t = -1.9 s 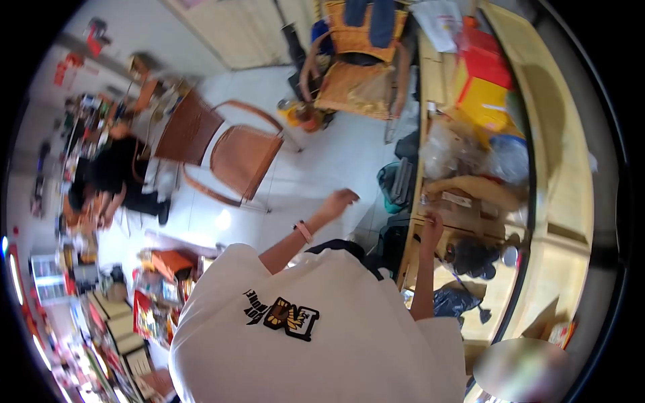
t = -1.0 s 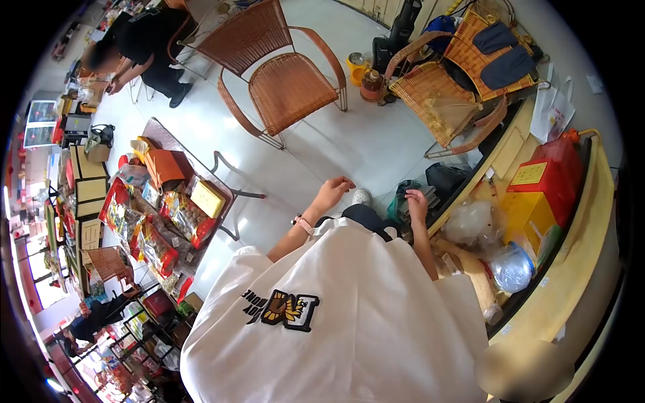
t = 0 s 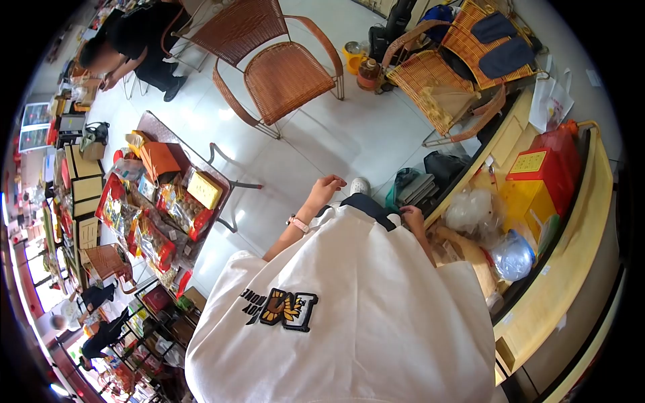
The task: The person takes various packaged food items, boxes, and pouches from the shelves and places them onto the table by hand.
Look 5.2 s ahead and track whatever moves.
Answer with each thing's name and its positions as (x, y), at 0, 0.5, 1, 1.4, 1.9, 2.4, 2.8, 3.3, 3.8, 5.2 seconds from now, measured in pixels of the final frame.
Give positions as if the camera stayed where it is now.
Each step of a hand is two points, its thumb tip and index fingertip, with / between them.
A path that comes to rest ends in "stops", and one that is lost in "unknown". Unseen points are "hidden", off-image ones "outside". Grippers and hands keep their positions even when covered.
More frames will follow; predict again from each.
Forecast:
clear bag of dried brown strips: hidden hidden hidden hidden hidden hidden outside outside outside (339, 350)
left hand: (339, 181)/(345, 182) (343, 184)/(347, 187) (349, 187)/(353, 189) (358, 189)/(361, 190) (355, 185)/(358, 186) (368, 185)/(370, 187) (351, 202)/(349, 204) (310, 240)/(306, 241) (358, 360)/(364, 357) (324, 347)/(336, 349)
right hand: (405, 214)/(402, 209) (403, 221)/(402, 215) (404, 222)/(401, 220) (399, 223)/(396, 221) (399, 210)/(395, 210) (405, 209)/(401, 208) (390, 235)/(389, 229) (335, 282)/(338, 277) (345, 382)/(351, 381) outside

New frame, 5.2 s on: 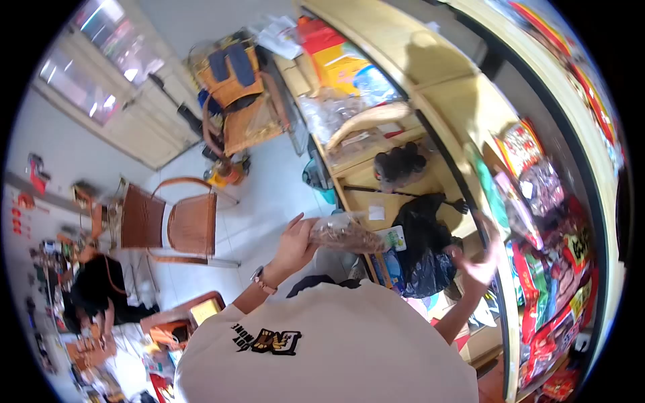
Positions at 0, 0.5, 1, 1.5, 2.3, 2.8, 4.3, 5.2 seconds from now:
clear bag of dried brown strips: (346, 235) (235, 269) (194, 329) (204, 332) (192, 347) (194, 347) hidden (196, 347)
light green Super snack pouch: (491, 194) (491, 194) hidden hidden hidden hidden (490, 180) (283, 276)
left hand: (320, 240)/(317, 222) (224, 283)/(215, 278) (186, 349)/(180, 351) (198, 348)/(204, 348) (190, 348)/(190, 356) (205, 347)/(196, 351) (462, 205)/(471, 164) (254, 298)/(260, 296)
right hand: (447, 247)/(478, 217) (232, 280)/(217, 244) (175, 313)/(180, 309) (187, 323)/(192, 316) (183, 339)/(184, 334) (193, 339)/(187, 340) (508, 223)/(515, 220) (298, 255)/(296, 249)

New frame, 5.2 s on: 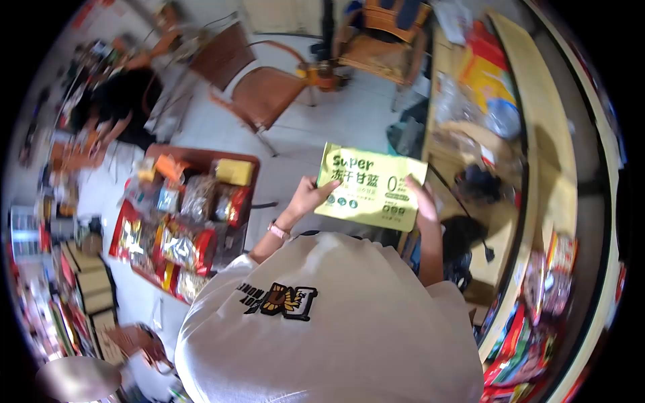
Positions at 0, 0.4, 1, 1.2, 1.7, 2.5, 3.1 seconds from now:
clear bag of dried brown strips: (199, 198) (199, 198) (199, 198) (196, 196) (205, 196) (225, 198) (229, 190)
light green Super snack pouch: (370, 187) (263, 208) (228, 197) (238, 170) (235, 180) (221, 187) (209, 178)
left hand: (340, 185)/(342, 188) (236, 218)/(243, 219) (209, 221)/(205, 220) (204, 203)/(185, 195) (196, 202)/(186, 199) (209, 199)/(203, 200) (211, 194)/(206, 199)
right hand: (408, 180)/(404, 174) (279, 193)/(278, 188) (239, 177)/(241, 173) (241, 148)/(242, 147) (234, 159)/(235, 159) (214, 169)/(218, 168) (219, 175)/(225, 178)

